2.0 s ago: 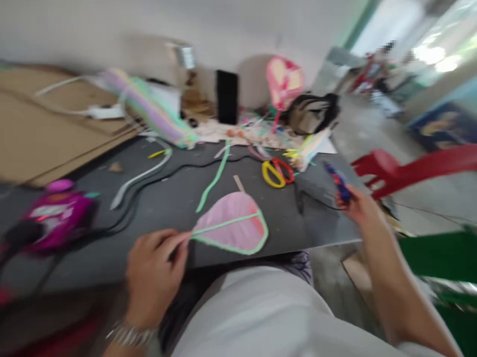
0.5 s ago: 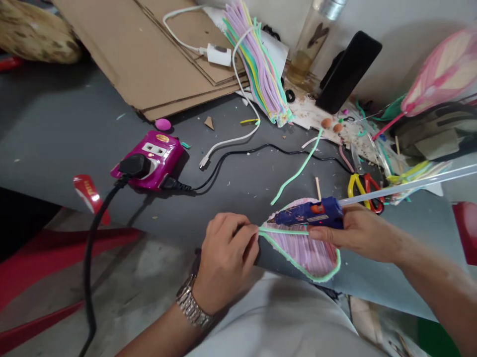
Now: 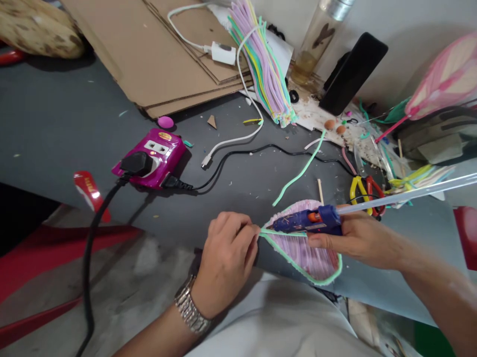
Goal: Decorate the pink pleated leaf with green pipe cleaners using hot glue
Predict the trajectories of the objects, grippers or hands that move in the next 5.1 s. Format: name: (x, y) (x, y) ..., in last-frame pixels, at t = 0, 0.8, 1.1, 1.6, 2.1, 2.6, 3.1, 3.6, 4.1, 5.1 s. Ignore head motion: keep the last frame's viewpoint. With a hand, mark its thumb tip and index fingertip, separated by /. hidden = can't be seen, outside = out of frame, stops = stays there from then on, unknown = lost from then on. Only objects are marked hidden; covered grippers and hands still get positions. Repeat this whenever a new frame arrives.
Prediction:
blue hot glue gun: (312, 219) (310, 220) (311, 219) (309, 220) (310, 220) (307, 223) (308, 218) (308, 218) (314, 212) (327, 205)
right hand: (306, 240)/(326, 253) (306, 240)/(297, 229) (309, 241)/(303, 235) (305, 240)/(295, 227) (308, 239)/(299, 229) (305, 244)/(296, 229) (305, 238)/(300, 232) (306, 237)/(306, 236) (310, 232)/(316, 237) (320, 222)/(333, 233)

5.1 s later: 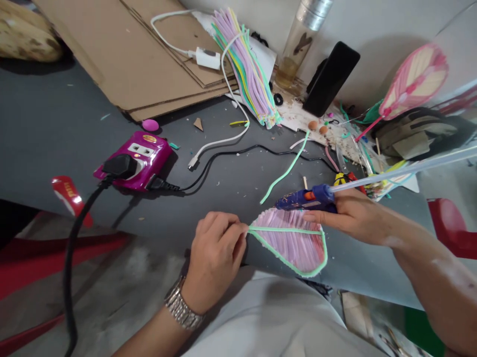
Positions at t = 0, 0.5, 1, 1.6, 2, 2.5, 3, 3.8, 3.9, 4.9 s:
blue hot glue gun: (309, 199) (304, 202) (309, 197) (309, 198) (313, 194) (315, 193) (315, 192) (322, 189) (320, 189) (291, 214)
right hand: (303, 216)/(317, 226) (296, 217)/(318, 227) (303, 214)/(314, 221) (304, 214)/(313, 218) (308, 209)/(314, 211) (310, 209)/(320, 214) (310, 208)/(332, 217) (315, 203)/(338, 213) (314, 203)/(332, 212) (286, 235)/(290, 229)

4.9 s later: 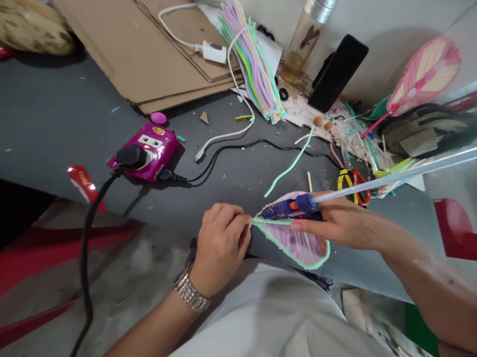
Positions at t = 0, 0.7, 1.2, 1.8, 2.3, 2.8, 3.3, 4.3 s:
blue hot glue gun: (295, 206) (296, 205) (299, 202) (302, 199) (303, 197) (304, 194) (306, 193) (319, 187)
right hand: (290, 226)/(293, 222) (290, 221)/(297, 222) (293, 218)/(304, 223) (294, 214)/(306, 220) (295, 213)/(318, 218) (299, 209)/(316, 216) (301, 208)/(316, 215) (313, 201)/(341, 212)

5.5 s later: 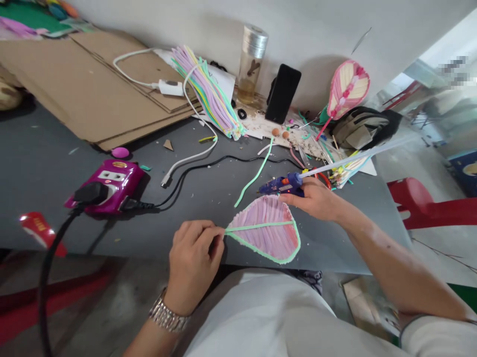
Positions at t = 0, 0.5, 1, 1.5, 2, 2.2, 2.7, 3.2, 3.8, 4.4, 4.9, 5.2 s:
blue hot glue gun: (285, 184) (396, 218) (386, 225) (363, 207) stops
loose green pipe cleaner: (258, 175) (258, 175) (258, 175) (262, 166) (286, 180) (277, 172) (265, 176) (265, 176) (265, 175) (266, 175) (284, 173) (256, 171)
left hand: (218, 233)/(223, 234) (220, 236)/(224, 233) (224, 237)/(226, 234) (217, 233)/(226, 234) (218, 234)/(226, 232) (217, 234)/(226, 234) (218, 234)/(226, 234) (217, 235)/(227, 230) (216, 236)/(230, 226) stops
right hand: (279, 196)/(290, 202) (384, 211)/(384, 218) (389, 243)/(384, 239) (245, 192)/(241, 196) (247, 207)/(244, 216) (244, 208)/(240, 219) (243, 210)/(237, 220) (242, 211)/(236, 220) (240, 213)/(237, 220) (240, 214)/(238, 220) (252, 196)/(252, 202) (254, 200)/(252, 201)

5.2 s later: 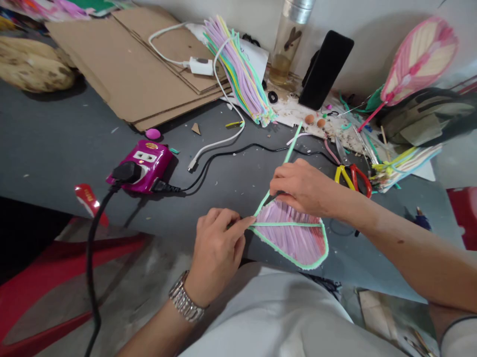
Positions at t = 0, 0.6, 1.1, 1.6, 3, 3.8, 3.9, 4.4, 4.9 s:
loose green pipe cleaner: (284, 164) (291, 177) (306, 179) (307, 178) (306, 180) (311, 181) (311, 181) (311, 181) (323, 179)
left hand: (236, 228)/(254, 220) (236, 228)/(254, 220) (236, 228)/(255, 220) (236, 229)/(254, 221) (238, 227)/(246, 228) (241, 227)/(251, 220) (246, 227)/(256, 218) (247, 225)/(259, 222) (248, 224)/(260, 219)
right hand: (278, 195)/(276, 197) (273, 193)/(270, 201) (283, 201)/(278, 208) (279, 204)/(276, 209) (266, 207)/(273, 213) (270, 208)/(273, 213) (269, 209)/(271, 213) (274, 208)/(273, 211) (288, 201)/(285, 208)

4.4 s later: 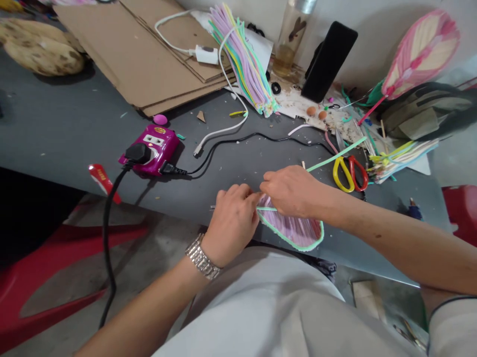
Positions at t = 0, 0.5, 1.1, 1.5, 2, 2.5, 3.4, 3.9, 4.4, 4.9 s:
loose green pipe cleaner: (310, 169) (321, 166) (316, 166) (315, 166) (316, 169) (315, 168) (315, 164) (319, 161) (318, 165) (316, 167)
left hand: (249, 208)/(260, 206) (249, 207)/(261, 203) (249, 206)/(264, 201) (250, 206)/(264, 197) (250, 207)/(264, 200) (251, 205)/(264, 201) (251, 206)/(265, 198) (255, 204)/(266, 200) (256, 202)/(269, 197) (256, 203)/(265, 202)
right hand: (275, 193)/(273, 196) (287, 186)/(285, 194) (286, 187)/(285, 195) (287, 185)/(284, 194) (286, 189)/(283, 196) (286, 183)/(280, 187) (283, 184)/(275, 182) (291, 181)/(281, 185) (293, 179)/(282, 180) (290, 179)/(280, 180)

